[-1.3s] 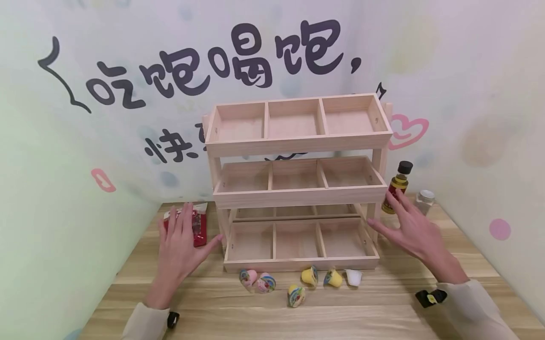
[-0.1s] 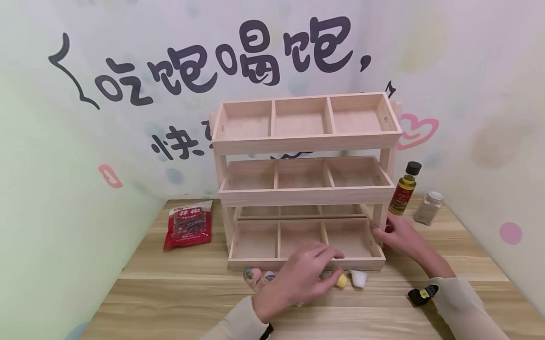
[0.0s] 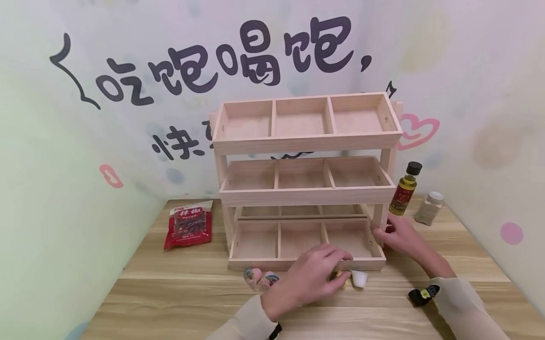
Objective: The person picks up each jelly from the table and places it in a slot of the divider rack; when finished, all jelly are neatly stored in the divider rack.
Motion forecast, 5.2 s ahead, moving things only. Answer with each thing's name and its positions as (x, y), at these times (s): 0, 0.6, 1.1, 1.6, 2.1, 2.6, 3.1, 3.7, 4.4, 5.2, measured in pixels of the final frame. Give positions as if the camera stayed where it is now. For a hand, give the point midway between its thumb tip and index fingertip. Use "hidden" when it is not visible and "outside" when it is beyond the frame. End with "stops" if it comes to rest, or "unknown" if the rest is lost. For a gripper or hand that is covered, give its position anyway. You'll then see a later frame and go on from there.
white jelly cup: (359, 279) (361, 279) (361, 288) (360, 292) (361, 292) (362, 291) (360, 254) (345, 238) (338, 243) (339, 244)
left hand: (349, 267) (358, 279) (357, 286) (364, 296) (366, 295) (368, 292) (368, 257) (350, 241) (341, 245) (341, 246)

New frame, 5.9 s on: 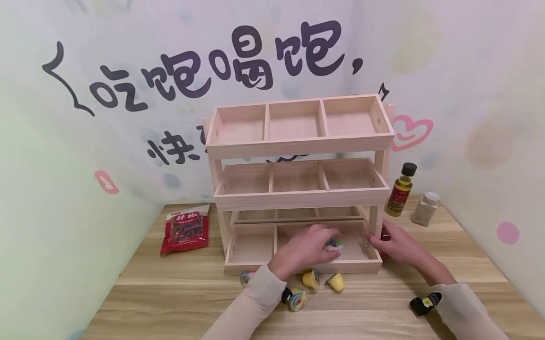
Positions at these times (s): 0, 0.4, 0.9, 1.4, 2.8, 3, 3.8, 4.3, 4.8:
yellow jelly cup: (336, 282) (336, 282) (336, 282) (336, 281) (338, 288) (338, 288) (348, 275) (343, 239) (349, 240)
left hand: (339, 245) (333, 251) (322, 268) (339, 282) (346, 296) (345, 296) (356, 284) (352, 244) (356, 243)

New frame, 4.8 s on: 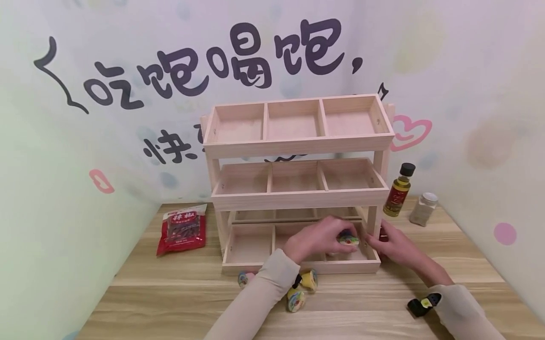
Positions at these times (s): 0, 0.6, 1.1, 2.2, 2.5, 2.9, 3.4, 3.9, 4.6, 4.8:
left hand: (354, 243) (357, 250) (353, 248) (352, 244) (346, 244) (329, 265) (320, 278) (311, 289) (316, 291) (317, 290)

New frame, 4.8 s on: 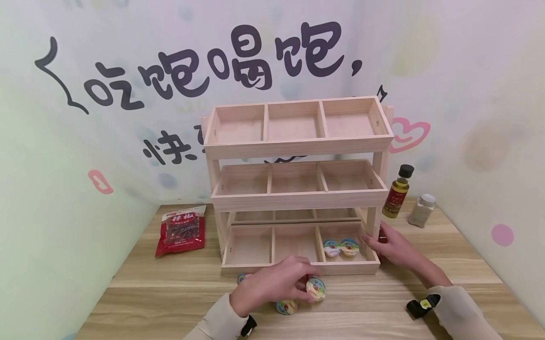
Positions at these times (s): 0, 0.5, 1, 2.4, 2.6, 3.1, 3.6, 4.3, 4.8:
yellow jelly cup: (316, 290) (317, 289) (324, 287) (310, 249) stops
left hand: (317, 291) (319, 291) (327, 287) (313, 250) (313, 250) (312, 251) (311, 253) (295, 294) (291, 295)

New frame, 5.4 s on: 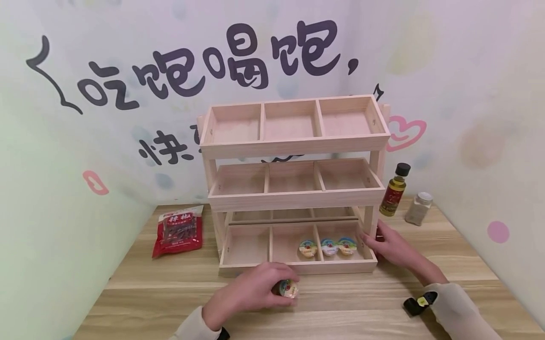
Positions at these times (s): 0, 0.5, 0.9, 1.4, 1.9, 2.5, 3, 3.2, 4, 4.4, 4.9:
yellow jelly cup: (288, 289) (287, 288) (286, 287) (287, 286) (288, 270) (285, 242) (285, 247) (285, 248) (288, 250) stops
left hand: (297, 291) (295, 293) (293, 291) (293, 288) (295, 272) (292, 243) (291, 248) (290, 249) (289, 254) (293, 253) (296, 248)

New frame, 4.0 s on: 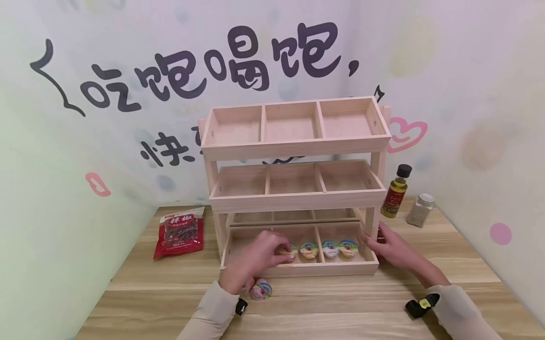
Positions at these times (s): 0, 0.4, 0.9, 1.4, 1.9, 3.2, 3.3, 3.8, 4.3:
pink jelly cup: (261, 289) (261, 289) (261, 289) (261, 289) (263, 284) (269, 290) (271, 290) (269, 269) (261, 250)
left hand: (290, 255) (294, 255) (297, 250) (287, 258) (276, 289) (273, 295) (275, 294) (273, 270) (265, 252)

